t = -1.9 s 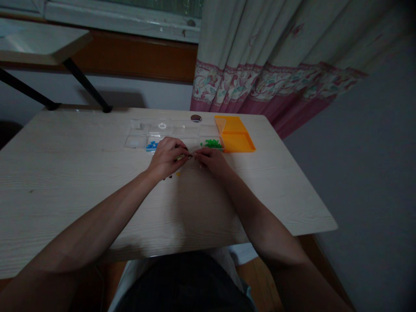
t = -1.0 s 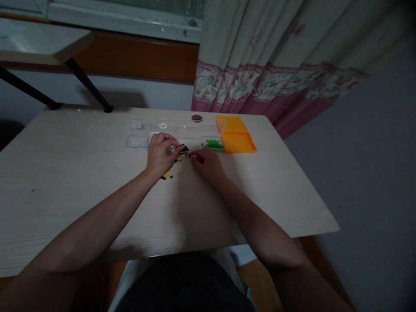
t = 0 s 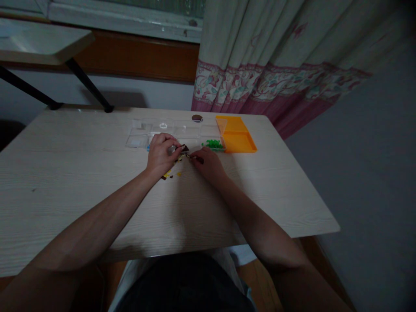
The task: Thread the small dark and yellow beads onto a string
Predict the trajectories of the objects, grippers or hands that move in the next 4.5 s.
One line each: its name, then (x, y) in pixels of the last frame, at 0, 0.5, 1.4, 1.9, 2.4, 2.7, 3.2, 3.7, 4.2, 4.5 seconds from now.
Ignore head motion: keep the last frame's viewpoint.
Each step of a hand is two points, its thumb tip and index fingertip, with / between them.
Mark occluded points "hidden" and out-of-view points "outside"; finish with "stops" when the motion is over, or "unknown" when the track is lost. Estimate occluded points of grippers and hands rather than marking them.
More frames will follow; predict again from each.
tiny dark brown bead: (190, 156) (193, 156) (198, 150) (197, 150) (193, 154) hidden hidden hidden hidden hidden
left hand: (181, 148)/(180, 146) (180, 147)/(178, 146) (180, 147)/(180, 145) (183, 150)/(185, 147) (191, 158)/(191, 154) (191, 159)/(190, 156) (189, 156)/(190, 154) (180, 145)/(179, 145) stops
right hand: (193, 159)/(190, 159) (194, 157)/(194, 158) (197, 150)/(201, 153) (197, 149)/(202, 153) (193, 154)/(196, 158) (193, 155)/(194, 159) (195, 152)/(194, 160) (194, 155)/(191, 155) (192, 159)/(189, 158) (193, 159)/(189, 157)

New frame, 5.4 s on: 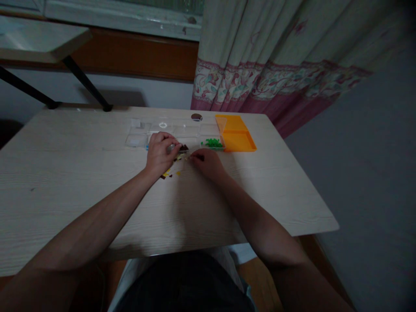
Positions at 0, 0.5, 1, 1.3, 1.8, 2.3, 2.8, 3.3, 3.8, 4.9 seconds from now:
left hand: (180, 145)/(179, 145) (179, 145)/(179, 144) (184, 150)/(186, 147) (188, 156)/(190, 151) (188, 156)/(190, 153) (188, 156)/(189, 153) (188, 155)/(186, 152) (180, 146)/(178, 144) (179, 144)/(178, 144) (177, 143)/(178, 143)
right hand: (192, 158)/(190, 159) (192, 155)/(193, 157) (193, 153)/(194, 156) (193, 153)/(193, 156) (192, 154)/(192, 157) (192, 154)/(192, 157) (194, 152)/(190, 156) (194, 151)/(190, 153) (194, 152)/(190, 154) (186, 163)/(182, 160)

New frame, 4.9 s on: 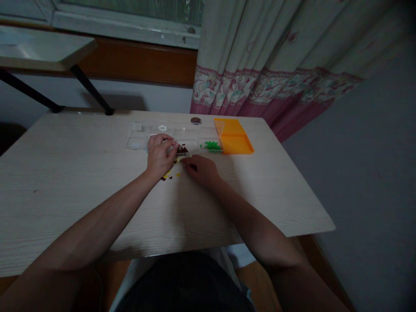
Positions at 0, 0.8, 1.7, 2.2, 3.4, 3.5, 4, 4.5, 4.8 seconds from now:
left hand: (177, 145)/(178, 146) (178, 144)/(179, 144) (177, 144)/(178, 144) (186, 153)/(187, 147) (177, 145)/(177, 146) (175, 144)/(175, 145) (177, 147)/(177, 145) (176, 145)/(177, 144) (175, 144)/(176, 143)
right hand: (186, 165)/(182, 162) (183, 165)/(180, 161) (192, 157)/(190, 157) unknown

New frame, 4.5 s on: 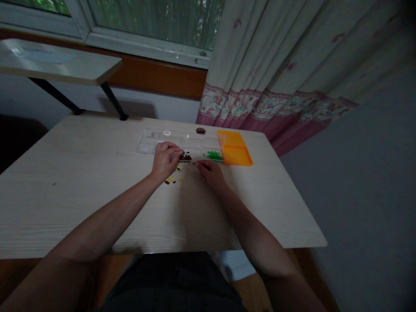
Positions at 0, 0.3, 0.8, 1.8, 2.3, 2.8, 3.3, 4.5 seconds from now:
left hand: (181, 152)/(182, 151) (181, 151)/(182, 150) (181, 151)/(181, 150) (182, 152)/(183, 152) (184, 155)/(185, 154) (191, 166)/(192, 161) (191, 163)/(190, 161) (182, 152)/(186, 149)
right hand: (196, 164)/(193, 165) (191, 170)/(187, 168) (184, 175)/(179, 170) (190, 168)/(189, 168) (192, 164)/(192, 168) stops

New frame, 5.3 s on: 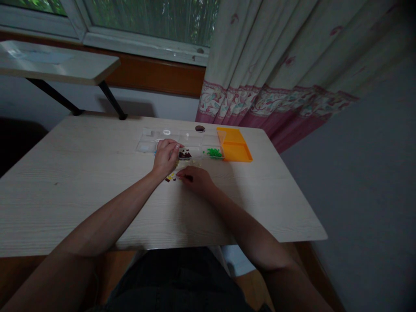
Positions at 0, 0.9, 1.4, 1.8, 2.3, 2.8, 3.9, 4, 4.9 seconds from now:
small dark brown bead: (174, 179) (180, 172) hidden hidden hidden hidden hidden hidden hidden
left hand: (179, 146)/(183, 147) (178, 146)/(182, 147) (187, 154)/(189, 152) (191, 162)/(193, 157) (190, 161)/(191, 158) (187, 155)/(186, 155) (180, 149)/(182, 150) (180, 149)/(182, 150) (174, 143)/(178, 145)
right hand: (180, 177)/(177, 176) (182, 174)/(180, 174) (193, 159)/(193, 162) (195, 158)/(194, 161) (195, 158)/(194, 161) (199, 155)/(195, 159) (200, 155)/(196, 158) (199, 155)/(195, 158) (172, 183)/(167, 180)

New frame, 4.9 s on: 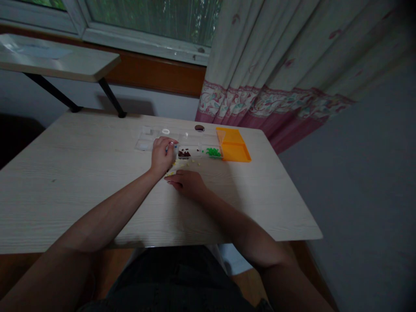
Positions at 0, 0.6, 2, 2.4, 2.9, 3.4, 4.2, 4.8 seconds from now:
long dark brown bead: (168, 181) (180, 168) hidden hidden hidden hidden hidden hidden
left hand: (173, 142)/(177, 144) (174, 143)/(178, 144) (183, 149)/(185, 150) (186, 156)/(192, 150) (189, 158)/(190, 154) (182, 148)/(181, 148) stops
right hand: (171, 182)/(166, 179) (183, 170)/(180, 163) (188, 160)/(188, 160) (193, 155)/(192, 157) (193, 155)/(191, 159) (198, 154)/(193, 155) (205, 152)/(200, 152) (205, 152)/(200, 152)

